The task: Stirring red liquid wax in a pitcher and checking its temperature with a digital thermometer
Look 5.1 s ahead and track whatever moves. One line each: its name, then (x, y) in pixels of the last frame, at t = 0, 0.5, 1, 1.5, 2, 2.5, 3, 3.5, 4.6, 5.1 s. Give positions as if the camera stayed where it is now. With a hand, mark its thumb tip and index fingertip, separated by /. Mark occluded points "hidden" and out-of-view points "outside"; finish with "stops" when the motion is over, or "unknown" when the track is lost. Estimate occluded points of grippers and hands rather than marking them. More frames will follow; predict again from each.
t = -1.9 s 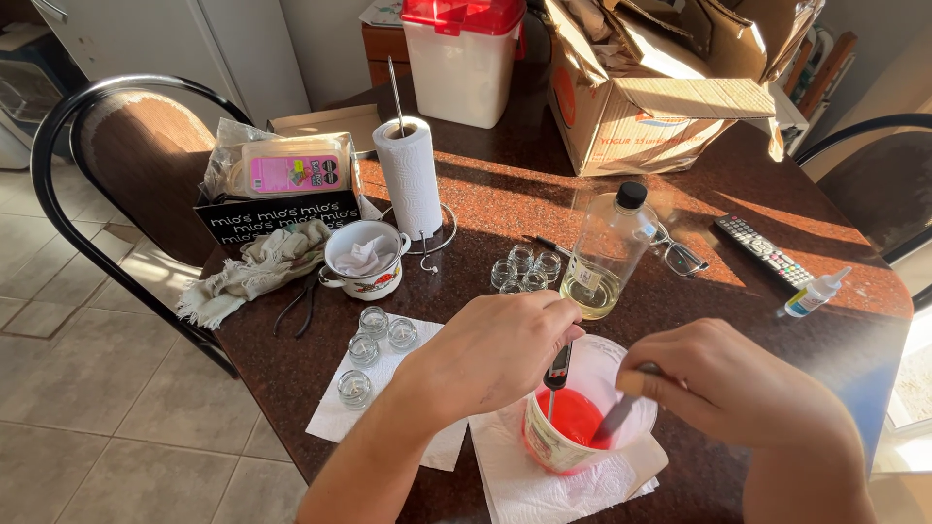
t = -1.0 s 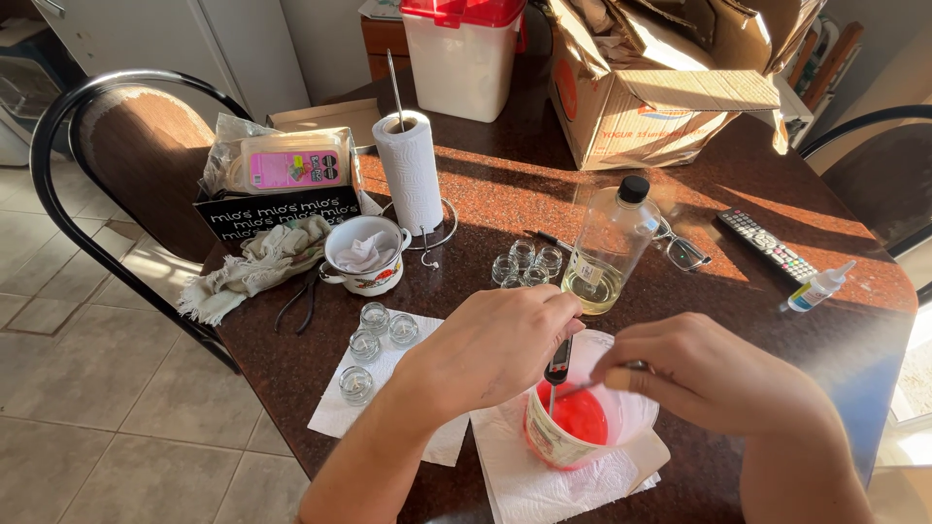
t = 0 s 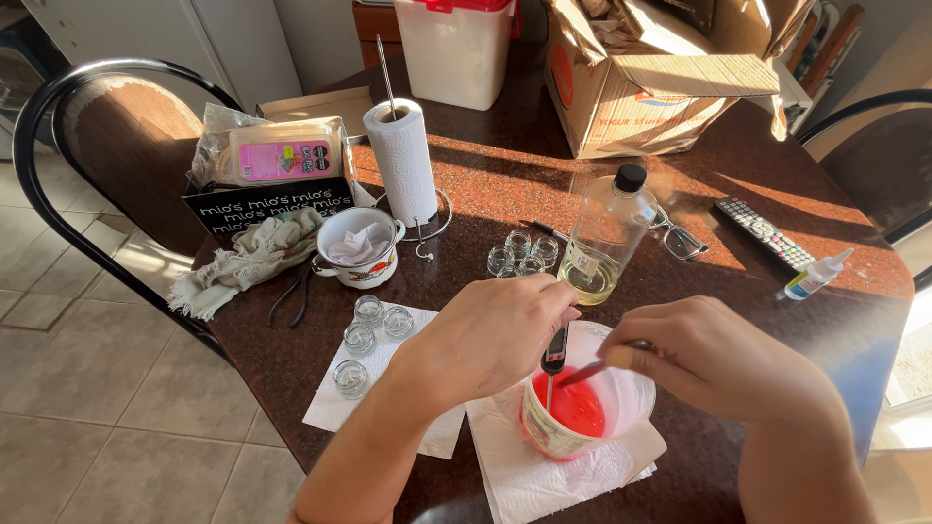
black digital probe thermometer: (555, 351) (554, 351) (554, 349) (555, 350) (554, 349) (553, 350) (550, 350) (551, 349) (594, 355) (602, 367)
metal stirring knife: (590, 370) (607, 400) (621, 385) (585, 377) (619, 403) (605, 400) (585, 390) (608, 372) (585, 398) (593, 410)
left hand: (571, 316)/(561, 318) (565, 317)/(558, 321) (562, 322)/(557, 320) (573, 318)/(563, 320) (553, 365)/(567, 313) (566, 320)/(569, 314) (564, 325)/(558, 319) (560, 316)/(561, 315) (579, 398)/(530, 280) (594, 467)/(542, 350)
right hand: (606, 360)/(602, 368) (615, 382)/(614, 396) (620, 360)/(631, 374) (600, 373)/(593, 381) (619, 380)/(621, 391) (603, 380)/(610, 399) (602, 371)/(597, 385) (613, 354)/(617, 362) (603, 355)/(614, 371) (611, 372)/(615, 380)

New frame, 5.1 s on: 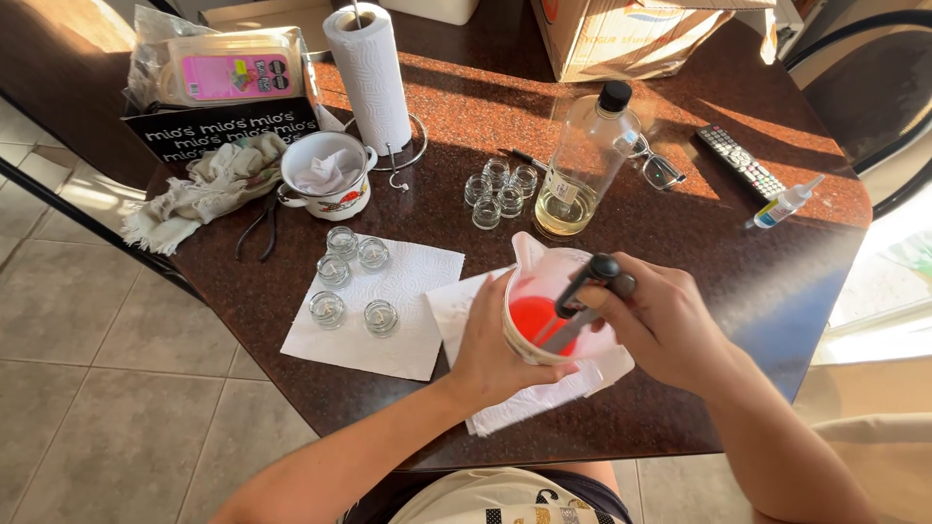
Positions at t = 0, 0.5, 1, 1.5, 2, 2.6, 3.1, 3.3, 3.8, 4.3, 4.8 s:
translucent plastic pitcher: (559, 307) (535, 306) (533, 313) (528, 310) (527, 320) (533, 325) (528, 317) (528, 317) (539, 320) stops
black digital probe thermometer: (581, 287) (591, 324) (605, 278) (584, 325) (599, 300) (614, 303) (590, 331) (602, 315) (561, 315) (532, 291) (535, 286)
metal stirring knife: (571, 327) (555, 320) (567, 303) (548, 337) (553, 290) (565, 315) (543, 338) (552, 329) (528, 345) (525, 337) (534, 339)
left hand: (568, 381)/(522, 275) (552, 335)/(496, 263) (548, 339)/(494, 271) (545, 348)/(491, 275) (556, 346)/(492, 274) (546, 350)/(493, 286) (542, 347)/(485, 282) (544, 347)/(483, 282) (554, 390)/(471, 263) stops
right hand: (589, 291)/(592, 299) (602, 339)/(599, 307) (626, 279)/(609, 266) (608, 335)/(591, 309) (614, 314)/(605, 283) (636, 310)/(623, 286) (611, 343)/(596, 313) (621, 322)/(608, 300) (572, 325)/(552, 304) (538, 304)/(530, 306) (548, 296)/(545, 305)

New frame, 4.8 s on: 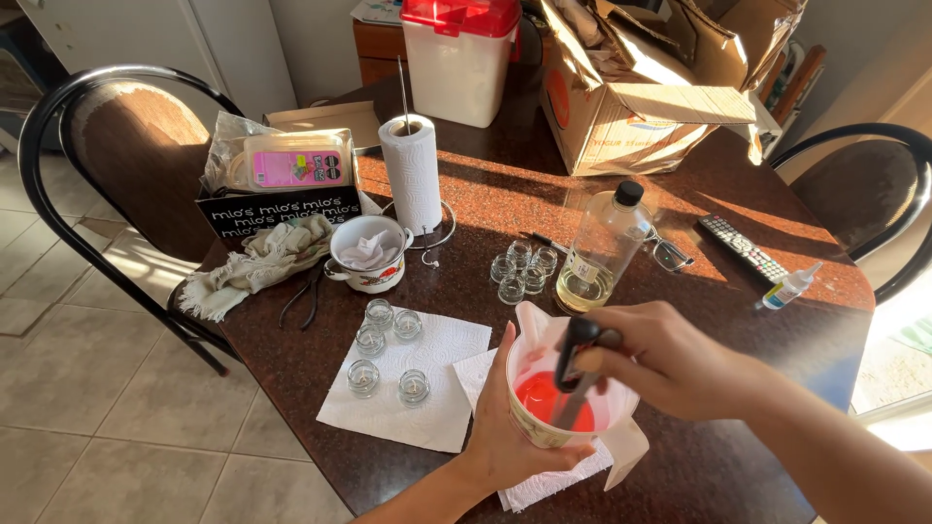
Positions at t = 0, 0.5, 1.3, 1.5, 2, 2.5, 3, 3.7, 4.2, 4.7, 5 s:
black digital probe thermometer: (571, 354) (579, 314) (579, 362) (575, 325) (583, 324) (578, 329) (567, 358) (600, 326) (604, 333) (594, 328) (606, 375)
metal stirring knife: (572, 403) (569, 356) (562, 404) (563, 357) (569, 359) (566, 361) (562, 393) (588, 355) (584, 360) (578, 355) (594, 410)
left hand: (586, 455)/(504, 329) (587, 452)/(505, 328) (585, 450)/(501, 330) (585, 448)/(501, 329) (585, 452)/(501, 330) (586, 460)/(506, 335) (580, 448)/(506, 329) (578, 397)/(560, 329) (569, 406)/(541, 337) (524, 331)/(571, 346) (548, 371)/(550, 341)
right hand: (585, 362)/(579, 372) (586, 323)/(598, 330) (589, 373)/(574, 361) (589, 339)/(584, 332) (595, 335)/(585, 329) (592, 337)/(579, 342) (578, 366)/(590, 370) (608, 340)/(603, 342) (617, 343)/(600, 325) (606, 343)/(587, 327) (617, 379)/(613, 388)

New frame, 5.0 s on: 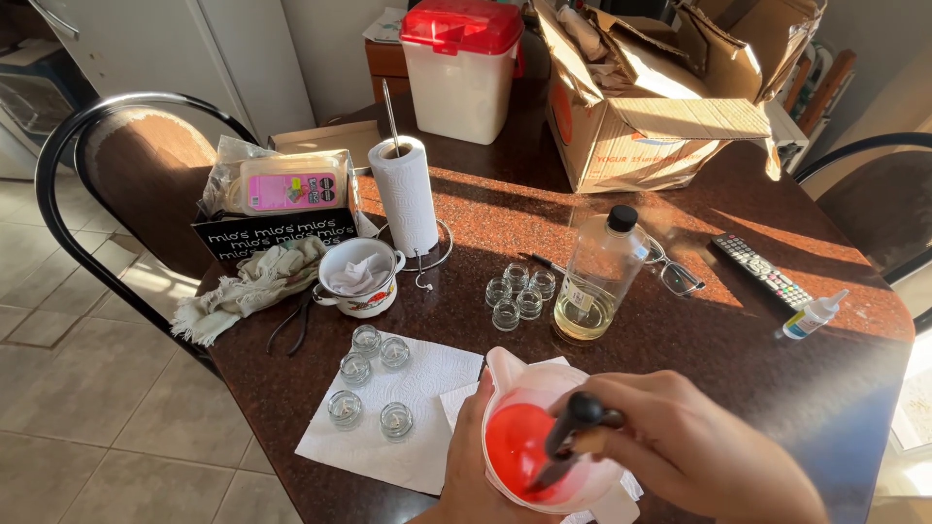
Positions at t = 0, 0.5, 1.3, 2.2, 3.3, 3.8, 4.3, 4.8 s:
translucent plastic pitcher: (552, 437) (535, 427) (519, 419) (524, 421) (521, 429) stops
black digital probe thermometer: (568, 428) (576, 427) (552, 405) (603, 413) (580, 497) (581, 480) (602, 460) (589, 490)
metal stirring knife: (553, 469) (552, 454) hidden (543, 397) (518, 461) (524, 424) (540, 431) (523, 466)
left hand: (522, 411)/(527, 377) (559, 479)/(459, 375) (538, 442)/(461, 381) (540, 443)/(469, 390) (542, 446)/(465, 401) (540, 448)/(463, 400) (531, 449)/(470, 401) (543, 451)/(471, 402)
right hand: (577, 435)/(578, 441) (588, 434)/(567, 420) (576, 427)/(553, 392) (622, 430)/(613, 400) (595, 504)/(590, 466) (595, 498)/(597, 452) (622, 472)/(614, 435) (608, 502)/(599, 459)

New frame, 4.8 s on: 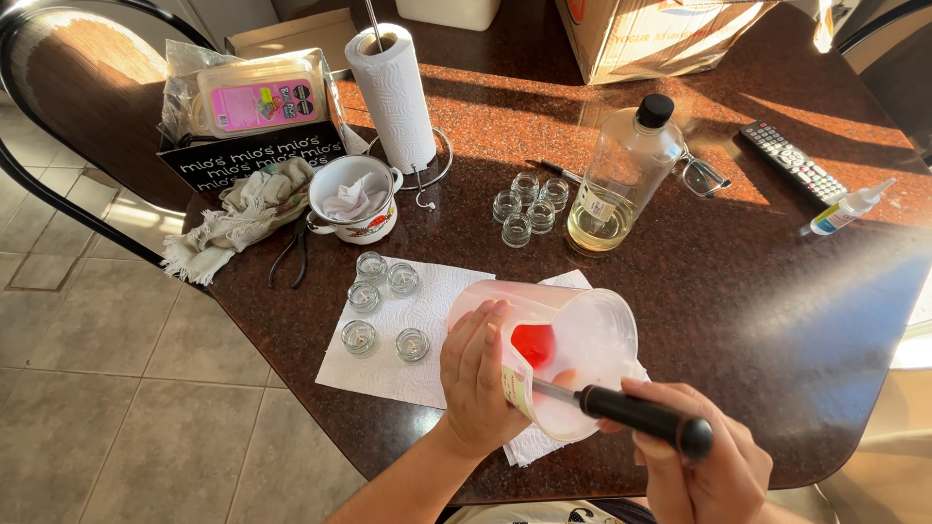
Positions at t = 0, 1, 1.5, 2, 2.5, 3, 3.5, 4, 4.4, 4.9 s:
translucent plastic pitcher: (552, 355) (542, 326) (569, 336) (559, 327) (555, 327) (566, 340) (571, 346) (574, 348) (571, 346) (547, 323)
black digital probe thermometer: (626, 412) (580, 300) (580, 270) (589, 269) (582, 279) (574, 293) (568, 298) (572, 301) (569, 315) (563, 335)
metal stirring knife: (555, 392) (574, 352) (567, 317) (566, 319) (559, 327) (547, 338) (547, 344) (551, 347) (550, 356) (544, 359)
left hand: (570, 370)/(495, 330) (574, 371)/(467, 292) (597, 399)/(542, 287) (583, 396)/(522, 294) (583, 393)/(517, 291) (599, 408)/(552, 283) (608, 418)/(569, 281) (606, 421)/(566, 283) (602, 415)/(557, 287) (563, 355)/(475, 287)
right hand: (648, 424)/(636, 381) (590, 320)/(589, 295) (586, 285)/(593, 292) (604, 286)/(591, 281) (597, 293)/(590, 295) (592, 304)/(582, 304) (588, 307)/(584, 309) (594, 313)/(583, 314) (594, 326)/(580, 325) (581, 352)/(566, 319)

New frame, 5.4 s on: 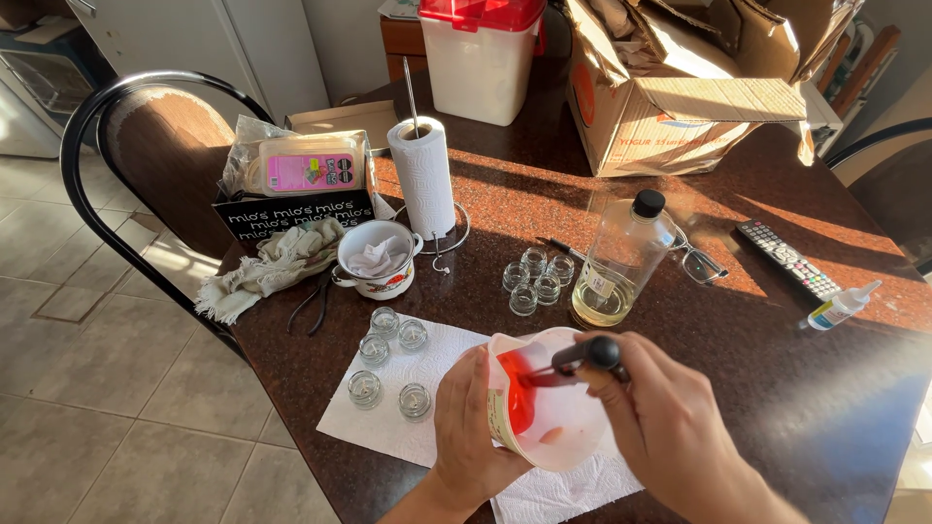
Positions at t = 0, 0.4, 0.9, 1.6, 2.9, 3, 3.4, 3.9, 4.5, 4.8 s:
black digital probe thermometer: (578, 358) (567, 382) (560, 393) (564, 389) (565, 381) (559, 391) (574, 373) (574, 378) (564, 388) (573, 381)
metal stirring knife: (553, 380) (545, 411) (545, 419) (548, 418) (552, 409) (550, 421) (555, 403) (557, 408) stops
left hand: (559, 432)/(481, 355) (560, 433)/(488, 358) (566, 435)/(493, 360) (565, 439)/(498, 365) (568, 440)/(502, 366) (568, 437)/(502, 366) (568, 441)/(501, 365) (568, 439)/(501, 366) (569, 439)/(502, 366) (569, 439)/(495, 362)
right hand: (589, 376)/(581, 352) (580, 398)/(569, 371) (579, 410)/(563, 377) (580, 405)/(567, 375) (579, 403)/(569, 370) (576, 409)/(564, 384) (587, 394)/(579, 368) (588, 401)/(581, 383) (580, 409)/(576, 396) (589, 399)/(580, 386)

